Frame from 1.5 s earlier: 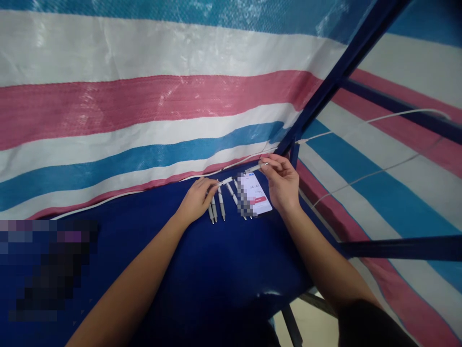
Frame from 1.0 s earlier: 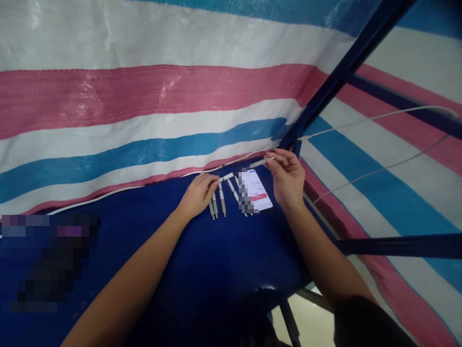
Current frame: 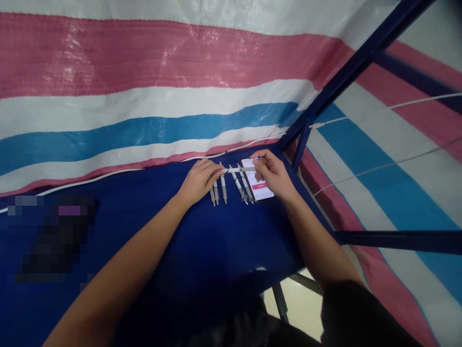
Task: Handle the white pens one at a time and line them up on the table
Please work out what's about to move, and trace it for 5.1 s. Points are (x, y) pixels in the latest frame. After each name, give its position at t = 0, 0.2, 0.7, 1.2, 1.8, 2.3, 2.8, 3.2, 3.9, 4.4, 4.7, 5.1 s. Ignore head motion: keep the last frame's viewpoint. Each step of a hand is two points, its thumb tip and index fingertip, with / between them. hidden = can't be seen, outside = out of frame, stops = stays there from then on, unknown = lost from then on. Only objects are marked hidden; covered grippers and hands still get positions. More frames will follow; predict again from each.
left hand: (224, 172)/(226, 172) (223, 171)/(225, 172) (227, 173)/(226, 181) (225, 174)/(226, 170) (227, 175)/(229, 172) (230, 179)/(232, 178) (235, 169)/(224, 157) (231, 159)/(224, 152) (234, 163)/(231, 155) (235, 161)/(230, 155) (232, 159)/(228, 153) (233, 159)/(228, 152)
right hand: (252, 160)/(252, 160) (251, 162)/(249, 163) (254, 173)/(257, 170) (248, 170)/(251, 172) (249, 171)/(254, 180) (246, 176)/(258, 189) (230, 196)/(244, 209) (244, 168)/(251, 178) (241, 174)/(243, 174) (268, 152)/(261, 155) (272, 149)/(264, 153) (269, 151)/(261, 156)

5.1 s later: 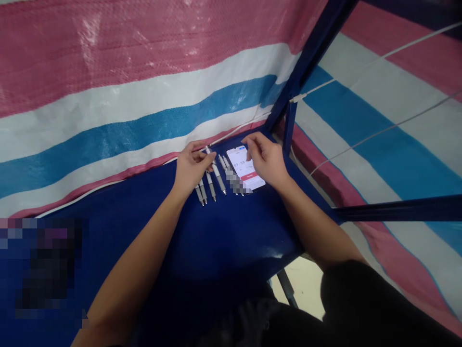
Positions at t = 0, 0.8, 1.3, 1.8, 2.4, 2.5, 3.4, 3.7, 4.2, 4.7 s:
white pen with gray grip: (211, 182) (211, 182) (211, 182) (204, 182) (200, 163) (201, 164) (201, 174) (202, 172) (198, 179) (198, 171)
left hand: (214, 153)/(208, 146) (213, 154)/(207, 150) (214, 160)/(212, 148) (204, 164)/(205, 156) (190, 153)/(183, 152) (191, 162)/(185, 157) (187, 177)/(191, 183) (187, 176)/(190, 183) (190, 178)/(193, 190) (187, 176)/(193, 184)
right hand: (247, 138)/(241, 144) (230, 160)/(226, 158) (225, 166)/(221, 169) (210, 199)/(216, 198) (212, 169)/(229, 187) (215, 165)/(231, 183) (218, 172)/(224, 170) (219, 168)/(227, 169) (222, 171)/(226, 157) (237, 152)/(243, 135)

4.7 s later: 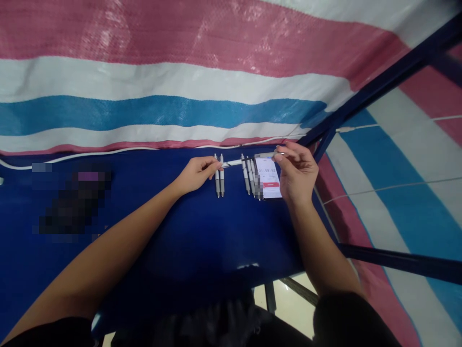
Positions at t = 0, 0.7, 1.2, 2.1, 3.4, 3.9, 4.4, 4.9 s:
white pen with gray grip: (238, 162) (239, 159) (243, 164) (239, 157) (230, 175) (225, 165) (251, 170) (262, 169)
right hand: (275, 157)/(286, 145) (258, 163)/(261, 155) (252, 167)/(252, 163) (246, 172)/(250, 186) (232, 170)/(228, 147) (233, 160)/(230, 137) (237, 167)/(233, 147) (236, 167)/(233, 147)

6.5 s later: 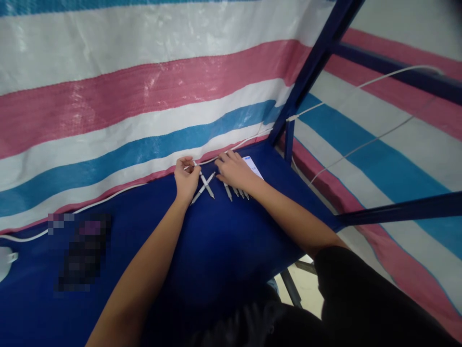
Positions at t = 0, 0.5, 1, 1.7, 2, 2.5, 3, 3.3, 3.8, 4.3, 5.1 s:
white pen with gray grip: (204, 180) (211, 172) (209, 195) (211, 187) (211, 186) (206, 180) (202, 180) (201, 177) (201, 179) (205, 184) (203, 182)
left hand: (198, 167)/(192, 159) (202, 165)/(202, 165) (200, 193)/(200, 199) (201, 189)/(201, 193) (200, 188)/(201, 192) (192, 182)/(193, 186) (192, 179)/(192, 192) (189, 177)/(191, 191) (190, 178)/(190, 191) (195, 185)/(195, 187) (195, 184)/(193, 186)
right hand: (218, 173)/(216, 165) (213, 180)/(225, 191) (213, 201)/(227, 204) (218, 182)/(221, 177) (220, 180)/(224, 175) (218, 181)/(222, 174) (216, 176)/(218, 172) (223, 169)/(230, 160) (224, 166)/(228, 161) (219, 170)/(231, 184) (216, 180)/(225, 183)

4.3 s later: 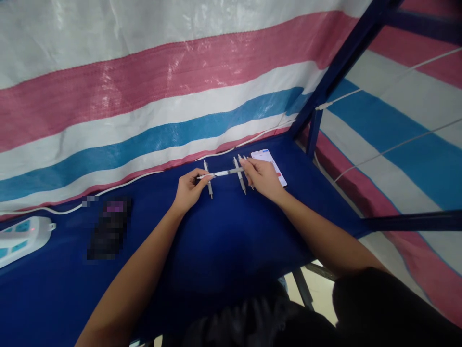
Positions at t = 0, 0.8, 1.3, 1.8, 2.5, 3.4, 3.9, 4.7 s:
white pen with gray grip: (222, 173) (220, 171) (220, 176) (216, 166) (226, 170) (227, 170) (229, 173) (231, 171)
left hand: (211, 175)/(210, 177) (211, 173)/(209, 176) (211, 175)/(209, 177) (215, 155)/(205, 148) (227, 155)/(221, 147) (232, 162)/(225, 153) stops
right hand: (237, 160)/(247, 176) (233, 171)/(242, 174) (233, 168)/(248, 184) (224, 178)/(236, 197) (275, 134)/(272, 151) (223, 192)/(235, 197) (215, 216)/(225, 216) (217, 228)/(223, 223)

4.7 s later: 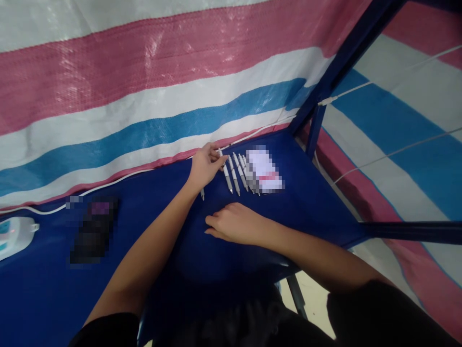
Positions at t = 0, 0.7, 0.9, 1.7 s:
white pen with gray grip: (202, 194) (202, 194) (202, 194) (197, 182)
left hand: (226, 158)/(221, 149) (227, 162)/(221, 154) (207, 175)/(197, 164) (196, 167)/(201, 164)
right hand: (207, 232)/(214, 227) (205, 229)/(213, 225) (208, 226)/(215, 222) (211, 188)/(228, 211)

